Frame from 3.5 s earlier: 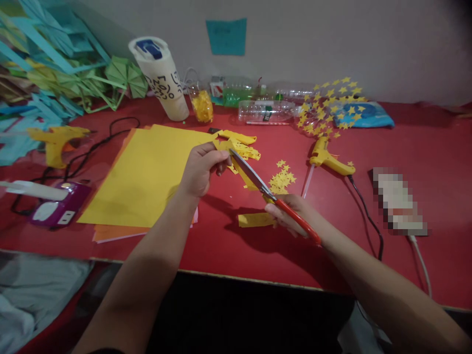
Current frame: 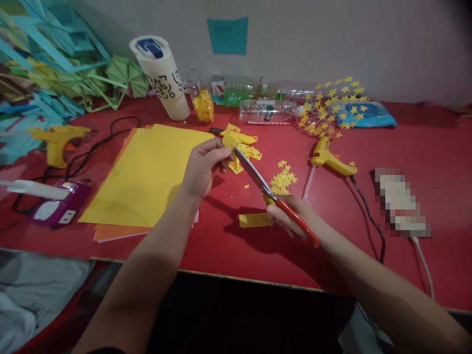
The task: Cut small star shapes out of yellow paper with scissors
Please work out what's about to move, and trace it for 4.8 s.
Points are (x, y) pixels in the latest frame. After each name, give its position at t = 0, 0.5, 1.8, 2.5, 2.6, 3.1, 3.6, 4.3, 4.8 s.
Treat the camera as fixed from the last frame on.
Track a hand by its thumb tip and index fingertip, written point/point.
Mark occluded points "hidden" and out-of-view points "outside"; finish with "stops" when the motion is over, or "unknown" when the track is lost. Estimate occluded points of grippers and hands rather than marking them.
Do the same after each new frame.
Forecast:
yellow paper strip with star cutouts: (233, 144) (234, 145) (234, 150) (239, 167) (238, 167) (240, 164) (239, 163) (237, 163) (241, 138)
left hand: (229, 152)/(224, 160) (229, 156)/(225, 163) (225, 158)/(220, 166) (231, 155)/(226, 162) (232, 156)/(228, 162) (236, 157)/(236, 159) (236, 158)/(234, 162) (234, 158)/(226, 163) (234, 151)/(233, 158)

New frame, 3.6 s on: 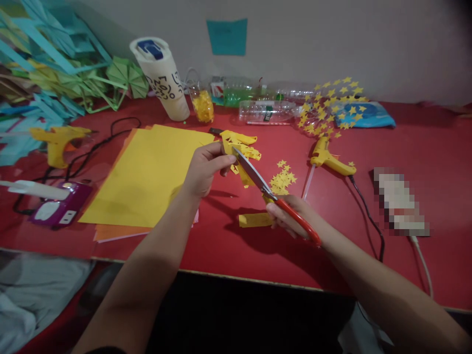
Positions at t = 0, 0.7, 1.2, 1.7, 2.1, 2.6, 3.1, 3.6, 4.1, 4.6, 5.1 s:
yellow paper strip with star cutouts: (238, 163) (237, 163) (240, 138) (242, 147) (239, 149) (237, 150) (237, 150) (237, 149) (243, 144) stops
left hand: (236, 158)/(233, 162) (233, 158)/(225, 163) (233, 152)/(233, 158) (228, 151)/(225, 157) (228, 154)/(227, 159) (228, 155)/(227, 161) (227, 156)/(226, 162) (226, 154)/(224, 157) (233, 155)/(227, 157) stops

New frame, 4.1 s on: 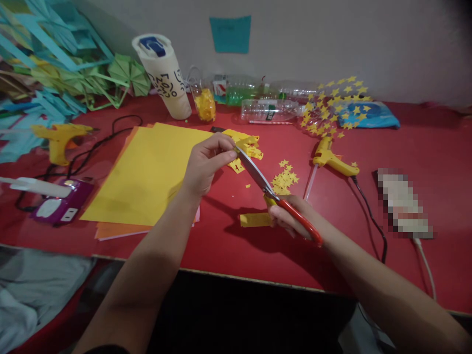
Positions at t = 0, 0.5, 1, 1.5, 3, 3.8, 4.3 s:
red-handled scissors: (271, 192) (270, 192) (270, 192) (270, 192) (301, 166) (304, 166) (309, 165)
yellow paper strip with star cutouts: (246, 143) (247, 144) (248, 146) (248, 146) (260, 195) (255, 172) (267, 179)
left hand: (236, 154)/(229, 156) (238, 156)/(232, 160) (237, 157)/(229, 159) (238, 155)/(231, 157) (261, 165)/(260, 178) (254, 170)/(248, 167) (261, 168)/(247, 164)
right hand: (263, 207)/(277, 222) (262, 206)/(277, 221) (259, 207)/(277, 221) (260, 207)/(276, 220) (276, 180)/(294, 192) (284, 182)/(292, 188) (285, 175)/(292, 187)

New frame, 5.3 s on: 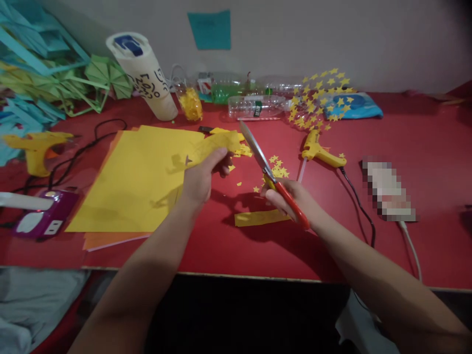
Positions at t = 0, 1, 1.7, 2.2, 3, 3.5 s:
red-handled scissors: (272, 178) (267, 185) stops
yellow paper strip with star cutouts: (213, 147) (203, 149) (199, 148) (197, 147) (201, 146) (205, 151)
left hand: (224, 147)/(231, 156) (224, 145)/(226, 154) (222, 148)/(222, 153) (220, 148)/(223, 155) (212, 138)/(213, 148) (217, 145)/(225, 163)
right hand: (257, 191)/(272, 200) (254, 198)/(272, 207) (255, 197)/(273, 209) (256, 198)/(275, 210) (254, 197)/(278, 208) (254, 201)/(274, 210)

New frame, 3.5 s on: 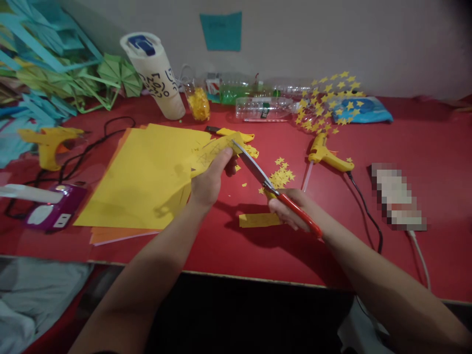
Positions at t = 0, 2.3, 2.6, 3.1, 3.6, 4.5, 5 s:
red-handled scissors: (271, 188) (264, 198) (265, 196) (267, 194) (266, 191) stops
yellow paper strip with star cutouts: (214, 150) (219, 178) (212, 173) (205, 144) (200, 123) (202, 110) (203, 112)
left hand: (226, 145)/(232, 163) (232, 165)/(240, 163) (231, 153)/(241, 169) (221, 143)/(227, 162) (222, 138)/(223, 154) (228, 140)/(227, 151) (226, 140)/(226, 150)
right hand: (260, 202)/(280, 212) (248, 209)/(266, 225) (250, 208)/(269, 223) (251, 205)/(269, 219) (253, 203)/(274, 218) (259, 204)/(276, 215) (260, 204)/(276, 215)

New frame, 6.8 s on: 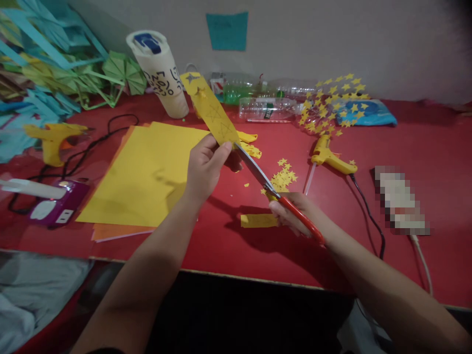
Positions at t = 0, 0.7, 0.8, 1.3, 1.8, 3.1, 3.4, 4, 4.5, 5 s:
yellow paper strip with star cutouts: (211, 110) (206, 115) (197, 126) (210, 144) (212, 144) (227, 110) (237, 111) (241, 115) (248, 115) (250, 116)
left hand: (232, 140)/(232, 147) (230, 144)/(233, 149) (232, 146)/(234, 155) (239, 148)/(241, 161) (241, 148)/(242, 160) (227, 140)/(226, 150) (226, 137)/(224, 148) (234, 142)/(232, 150) (232, 144)/(232, 154) (231, 147)/(232, 155)

